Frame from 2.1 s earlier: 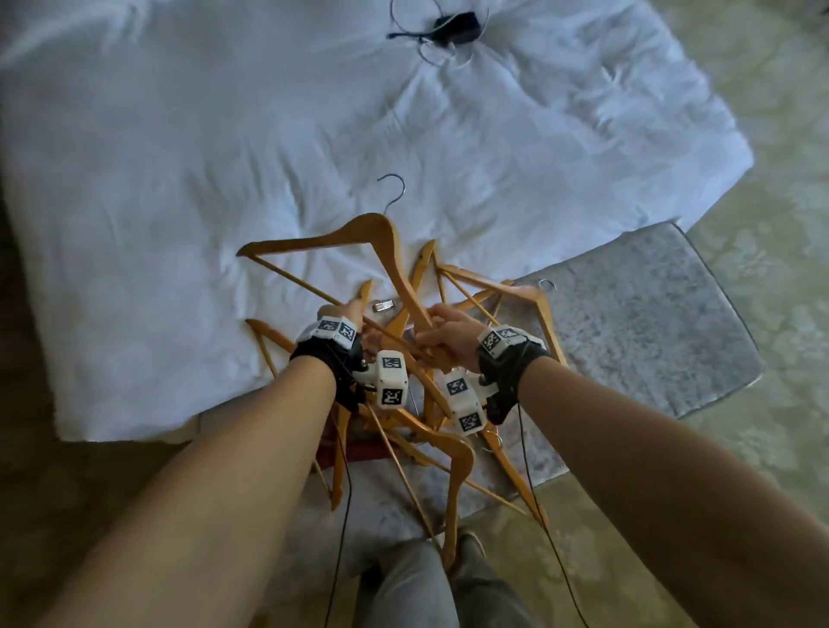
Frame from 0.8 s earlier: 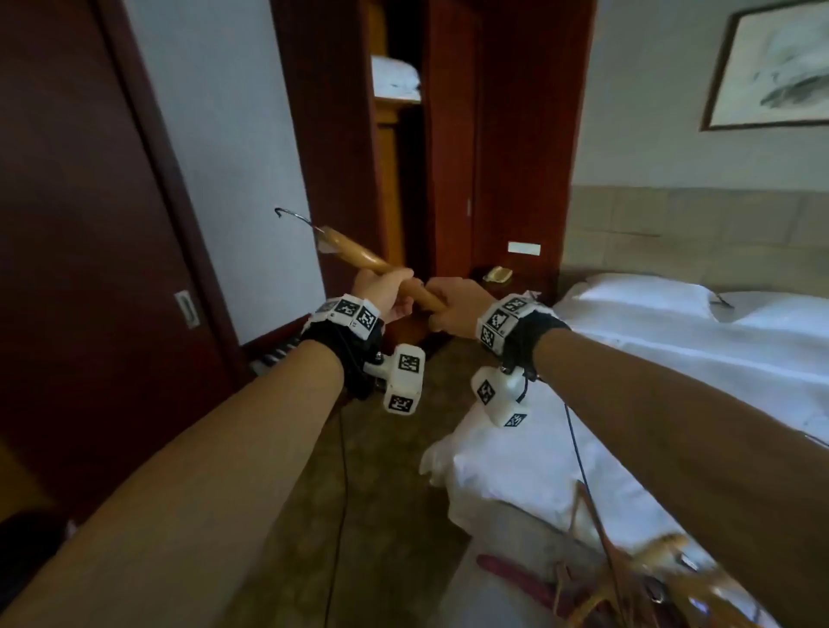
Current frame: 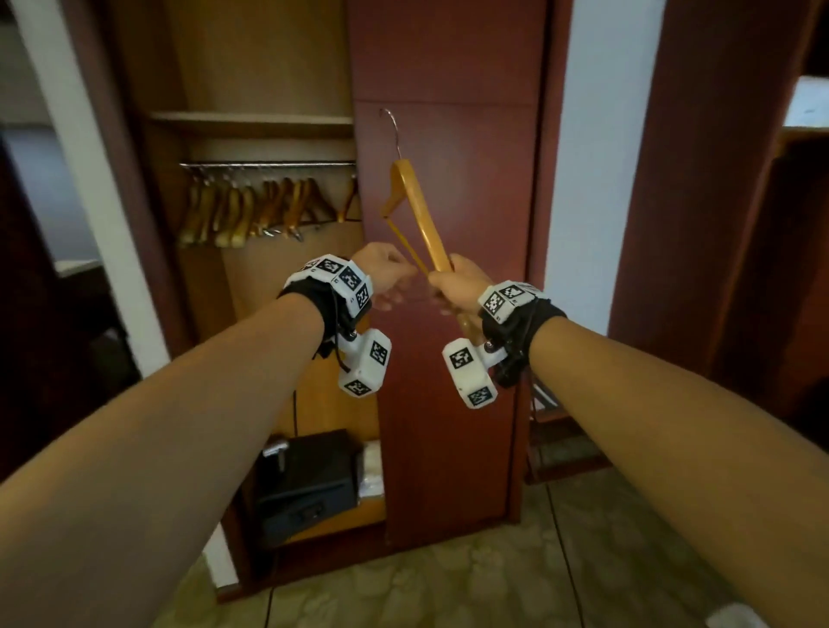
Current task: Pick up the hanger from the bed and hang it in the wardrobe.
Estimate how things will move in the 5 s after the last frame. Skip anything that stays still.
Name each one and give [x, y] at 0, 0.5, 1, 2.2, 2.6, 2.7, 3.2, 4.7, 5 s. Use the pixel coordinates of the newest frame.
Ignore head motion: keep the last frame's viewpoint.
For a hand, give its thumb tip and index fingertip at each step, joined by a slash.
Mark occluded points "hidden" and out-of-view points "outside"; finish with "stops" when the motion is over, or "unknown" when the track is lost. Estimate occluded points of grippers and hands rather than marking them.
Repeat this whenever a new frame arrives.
wooden hanger with metal hook: [412, 207] [332, 191] [289, 188] [245, 187] [253, 185] [254, 187] [249, 196] hidden hidden
left hand: [417, 267]/[412, 272] [314, 235]/[313, 237] [247, 219]/[250, 221] [224, 207]/[227, 208] [237, 200]/[240, 199] [240, 200]/[242, 198] [239, 204]/[239, 204] [456, 256]/[458, 258] [594, 286]/[599, 291]
right hand: [432, 281]/[433, 277] [341, 238]/[342, 232] [289, 219]/[290, 217] [243, 203]/[246, 208] [250, 194]/[254, 201] [250, 194]/[256, 204] [247, 211]/[251, 217] [486, 264]/[476, 265] [644, 310]/[641, 308]

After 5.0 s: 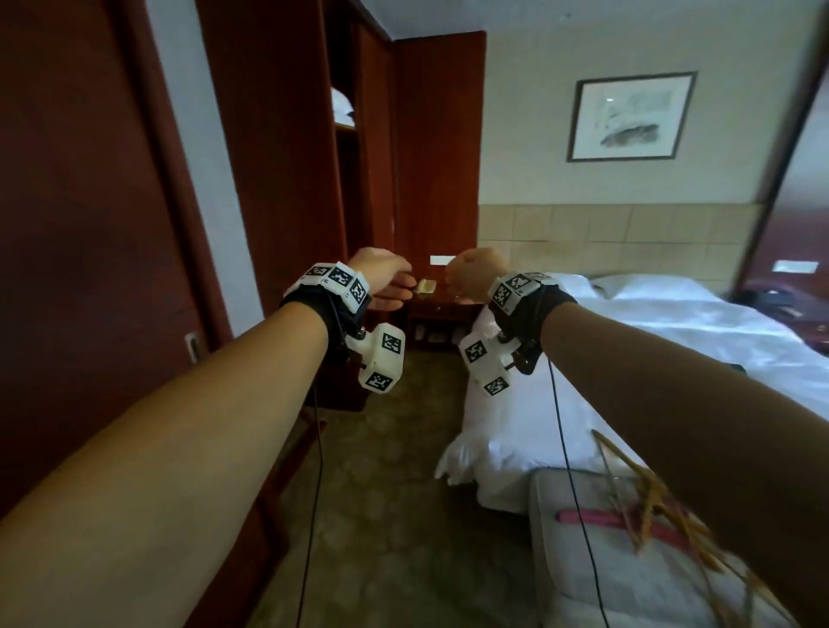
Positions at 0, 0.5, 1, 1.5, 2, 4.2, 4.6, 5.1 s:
wooden hanger with metal hook: hidden [741, 564] [741, 564] [741, 564] [741, 564] [770, 454] [764, 361] [680, 281]
left hand: [408, 265]/[411, 269] [604, 280]/[604, 287] [662, 321]/[662, 327] [699, 380]/[700, 384] [739, 439]/[742, 443] [730, 412]/[726, 427] [755, 347]/[769, 369] [712, 277]/[691, 296]
right hand: [447, 274]/[442, 273] [637, 287]/[627, 294] [703, 327]/[692, 332] [764, 405]/[758, 410] [811, 488]/[802, 491] [791, 466]/[787, 475] [777, 373]/[774, 378] [689, 301]/[675, 299]

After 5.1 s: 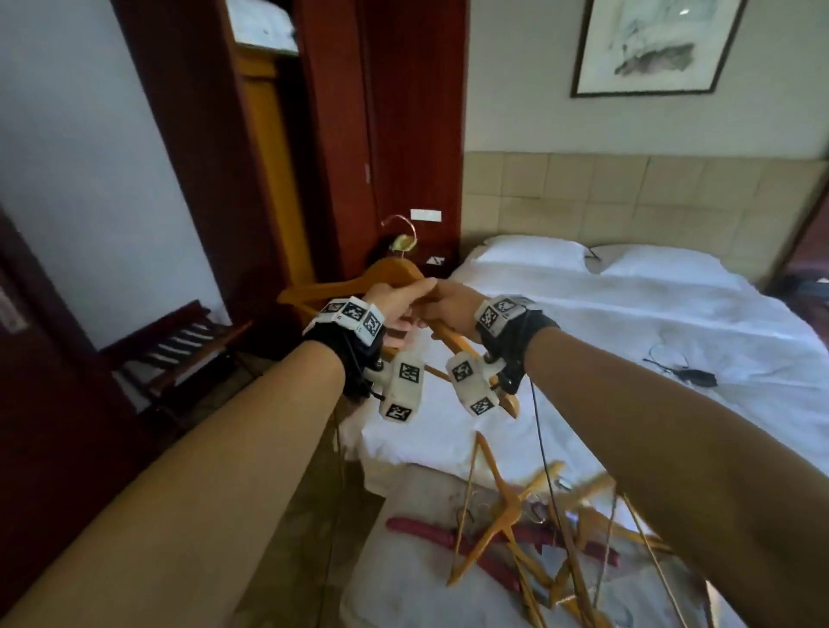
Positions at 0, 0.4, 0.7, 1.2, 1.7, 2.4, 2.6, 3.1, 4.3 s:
wooden hanger with metal hook: [386, 282] outside outside outside outside hidden hidden hidden outside
left hand: [438, 279]/[426, 304] [60, 254]/[76, 285] outside outside unknown
right hand: [416, 311]/[413, 305] [73, 348]/[77, 301] outside outside outside outside outside outside outside

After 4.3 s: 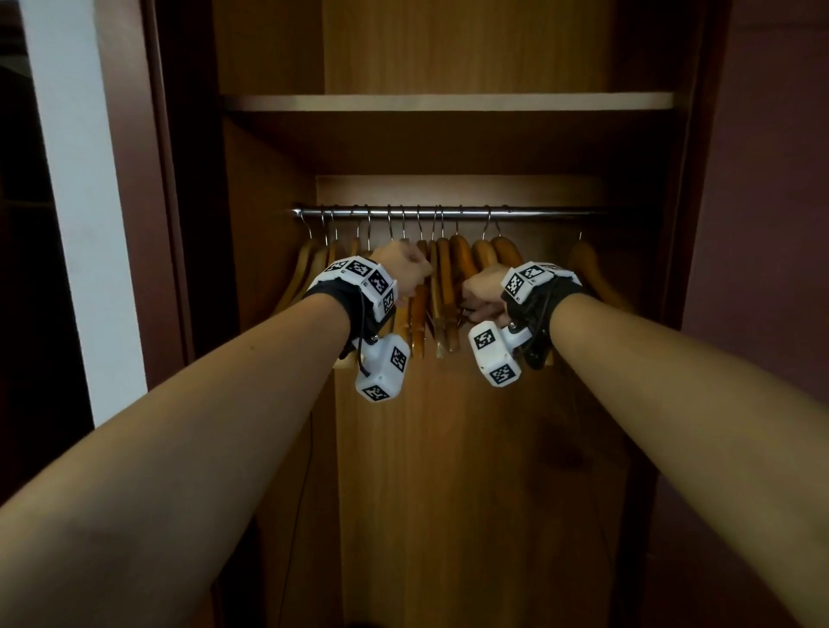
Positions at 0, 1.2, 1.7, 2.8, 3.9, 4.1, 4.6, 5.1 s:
left hand: [429, 264]/[429, 268] outside unknown
right hand: [462, 294]/[466, 298] outside unknown

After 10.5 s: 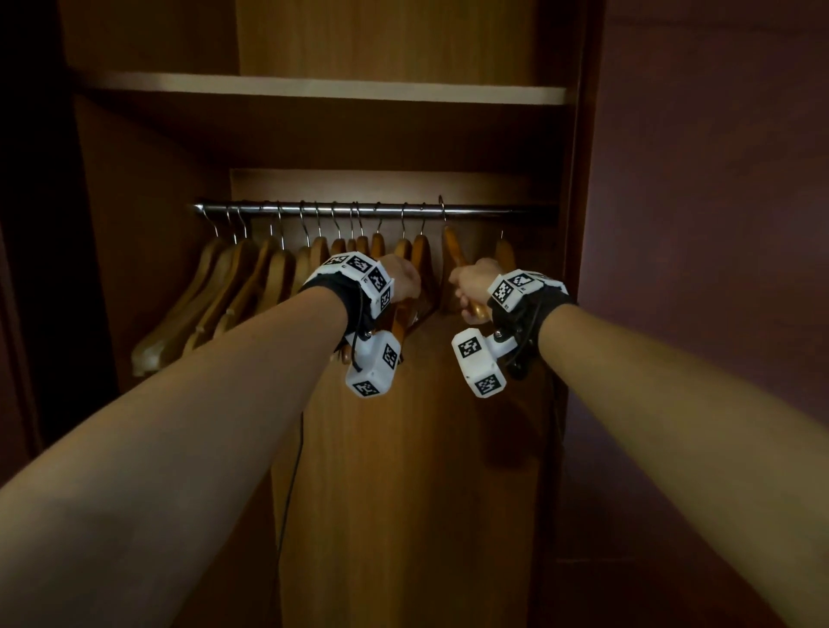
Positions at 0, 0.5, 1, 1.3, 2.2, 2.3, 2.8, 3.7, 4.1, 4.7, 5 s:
wooden hanger with metal hook: [453, 256] [429, 264] [403, 268] [398, 272] hidden hidden hidden hidden hidden hidden hidden
left hand: [420, 287]/[422, 282] [429, 324]/[427, 306] [375, 298]/[379, 295] [366, 309]/[372, 307] [791, 557]/[820, 570] outside unknown
right hand: [450, 277]/[452, 283] [428, 294]/[422, 298] [382, 306]/[400, 291] [383, 311]/[395, 305] outside outside unknown

